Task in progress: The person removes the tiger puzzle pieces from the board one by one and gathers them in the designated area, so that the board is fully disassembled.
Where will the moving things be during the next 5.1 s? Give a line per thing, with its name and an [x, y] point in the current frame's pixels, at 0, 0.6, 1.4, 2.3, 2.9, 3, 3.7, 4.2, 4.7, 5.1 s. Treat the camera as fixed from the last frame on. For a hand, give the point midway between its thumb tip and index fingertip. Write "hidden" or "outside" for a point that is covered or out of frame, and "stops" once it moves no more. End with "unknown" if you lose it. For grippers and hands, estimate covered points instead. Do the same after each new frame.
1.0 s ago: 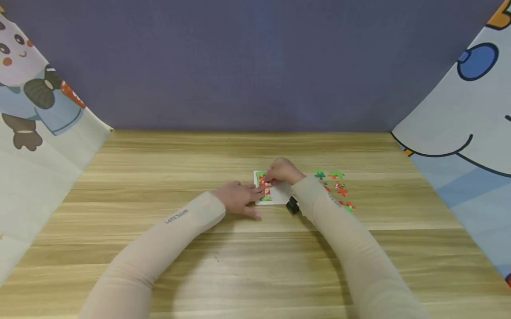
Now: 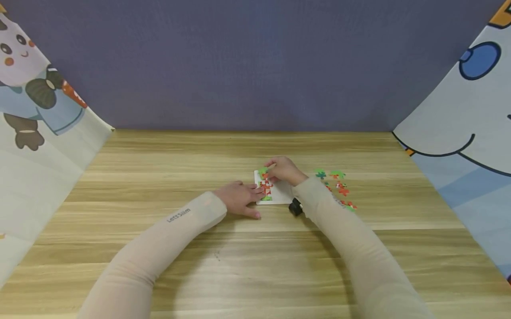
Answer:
green and orange corner puzzle piece: [264, 173] [278, 171] [305, 170] [329, 167] [343, 167] [345, 166] [351, 167] [350, 169] stops
right hand: [267, 172] [281, 168] [311, 168] [335, 164] [349, 163] [353, 162] [359, 164] [357, 166] [359, 170] [360, 171]

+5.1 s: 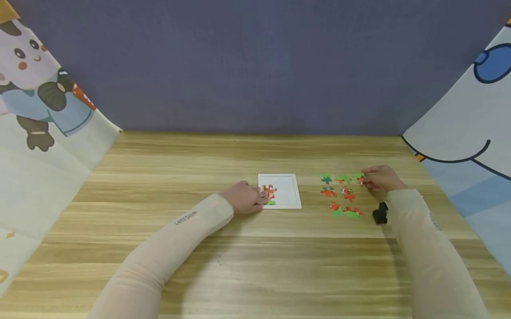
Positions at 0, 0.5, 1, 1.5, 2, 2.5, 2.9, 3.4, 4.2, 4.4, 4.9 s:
right hand: [367, 176] [366, 172] [336, 167] [303, 171] [286, 181] [278, 188] stops

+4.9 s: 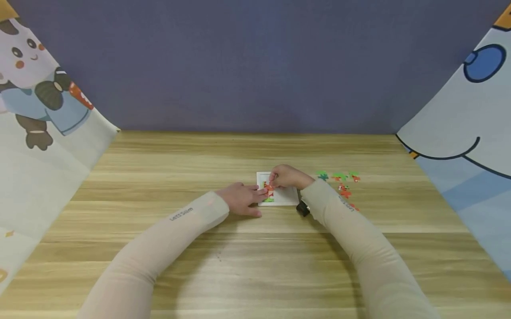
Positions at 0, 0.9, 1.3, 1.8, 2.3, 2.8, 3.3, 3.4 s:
orange and white edge puzzle piece: [267, 186] [269, 183] [272, 179] [289, 176] [300, 175] [315, 178] [330, 183] [333, 184]
left hand: [267, 206] [265, 209] [268, 207] [274, 198] unknown
right hand: [274, 186] [275, 184] [278, 179] [296, 176] [307, 174] [321, 175] [336, 180] [339, 182]

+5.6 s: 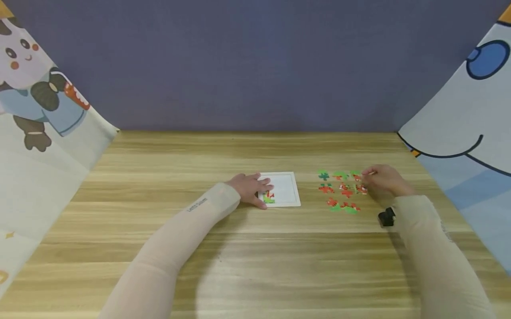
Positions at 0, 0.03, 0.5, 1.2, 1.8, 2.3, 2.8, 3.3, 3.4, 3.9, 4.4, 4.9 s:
lime green and red corner puzzle piece: [269, 198] [269, 198] [269, 198] [269, 198] [269, 198] [269, 199] [270, 197] [268, 195] [269, 195] [283, 196] [313, 195] hidden
right hand: [363, 177] [363, 177] [330, 175] [288, 194] [276, 201] [276, 202] [276, 197] [273, 196] [273, 195] [284, 188] [314, 188] unknown

